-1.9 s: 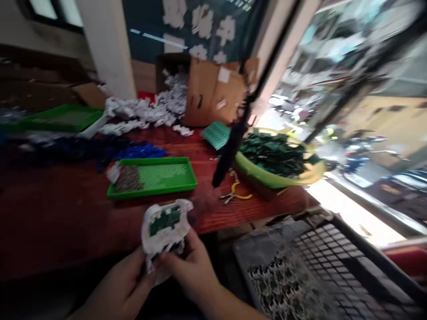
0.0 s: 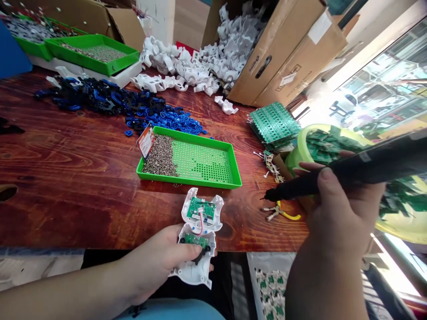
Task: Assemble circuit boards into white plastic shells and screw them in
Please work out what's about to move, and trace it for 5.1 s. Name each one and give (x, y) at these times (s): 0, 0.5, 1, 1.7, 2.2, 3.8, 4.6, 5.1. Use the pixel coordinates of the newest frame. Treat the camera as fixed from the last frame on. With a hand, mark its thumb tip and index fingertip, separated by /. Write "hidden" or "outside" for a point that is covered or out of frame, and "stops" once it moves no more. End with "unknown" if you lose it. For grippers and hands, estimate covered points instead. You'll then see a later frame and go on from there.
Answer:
white plastic shell with circuit boards: (199, 233) (195, 226) (192, 226) stops
black electric screwdriver: (357, 169) (318, 115) (288, 109) (295, 135) (262, 163) hidden (283, 106) (295, 110)
left hand: (212, 246)/(213, 246) (207, 236)/(210, 233) (203, 238)/(206, 227) (204, 239)/(204, 229) (204, 240)/(205, 225) (203, 242)/(205, 230) (197, 246)/(204, 230) (199, 245)/(206, 227)
right hand: (325, 175)/(361, 155) (301, 111)/(288, 118) (269, 111)/(258, 122) (336, 100)/(297, 115) (278, 96)/(253, 152) unknown

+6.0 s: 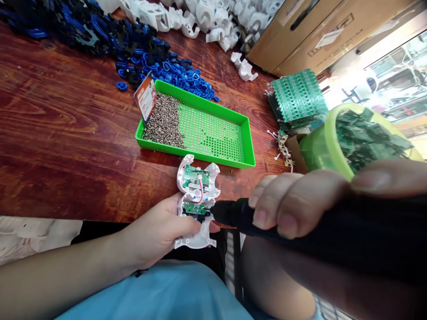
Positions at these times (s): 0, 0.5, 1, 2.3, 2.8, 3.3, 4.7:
black electric screwdriver: hidden hidden (376, 60) hidden hidden (385, 120) hidden
left hand: (210, 231)/(223, 202) (209, 231)/(220, 203) (209, 225)/(214, 204) (210, 230)/(217, 205) (211, 227)/(218, 197) (209, 226)/(214, 204) (207, 233)/(213, 208)

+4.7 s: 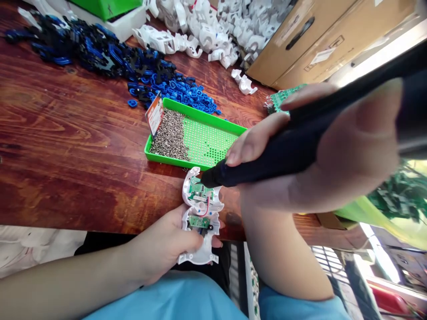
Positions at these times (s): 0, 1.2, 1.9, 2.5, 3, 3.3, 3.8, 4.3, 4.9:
black electric screwdriver: hidden (349, 129) (336, 75) (348, 83) (339, 139) hidden hidden hidden hidden
left hand: (211, 246)/(217, 220) (213, 244)/(219, 220) (213, 243)/(219, 222) (212, 244)/(218, 220) (213, 251)/(223, 223) (215, 249)/(225, 219) (215, 245)/(217, 212) (212, 245)/(216, 208) (211, 248)/(222, 217)

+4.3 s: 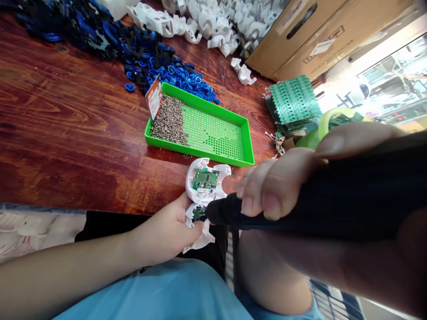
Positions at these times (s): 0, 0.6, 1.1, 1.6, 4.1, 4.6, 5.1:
white plastic shell with circuit boards: (204, 203) (201, 199) (199, 198) (200, 199) (200, 197) (200, 212) (201, 230)
black electric screwdriver: hidden hidden hidden (367, 107) hidden hidden (426, 246)
left hand: (212, 223)/(216, 192) (211, 225)/(222, 199) (211, 228)/(224, 195) (212, 225)/(217, 201) (220, 220)/(226, 186) (209, 244)/(212, 213) (209, 259)/(215, 217)

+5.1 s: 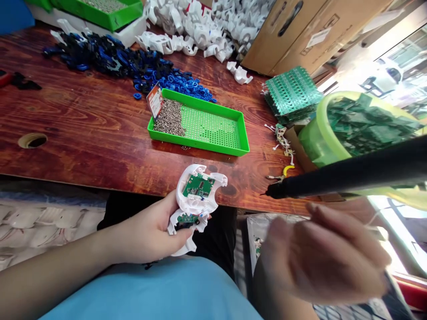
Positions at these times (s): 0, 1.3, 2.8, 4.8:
white plastic shell with circuit boards: (195, 204) (193, 210) (200, 214) (208, 241)
left hand: (201, 226)/(209, 195) (198, 230)/(206, 199) (184, 231)/(207, 208) (187, 249)/(212, 226)
right hand: (244, 211)/(240, 183) (211, 219)/(200, 216) (215, 226)/(206, 227) (195, 246)/(207, 221)

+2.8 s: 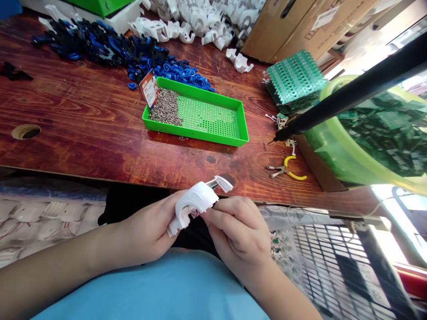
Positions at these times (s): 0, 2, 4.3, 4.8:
white plastic shell with circuit boards: (197, 203) (205, 229) (303, 249) (273, 294)
left hand: (181, 221)/(204, 197) (184, 238)/(209, 215) unknown
right hand: (211, 214)/(202, 215) (191, 233)/(204, 210) (292, 247)/(304, 245) (265, 282)/(275, 290)

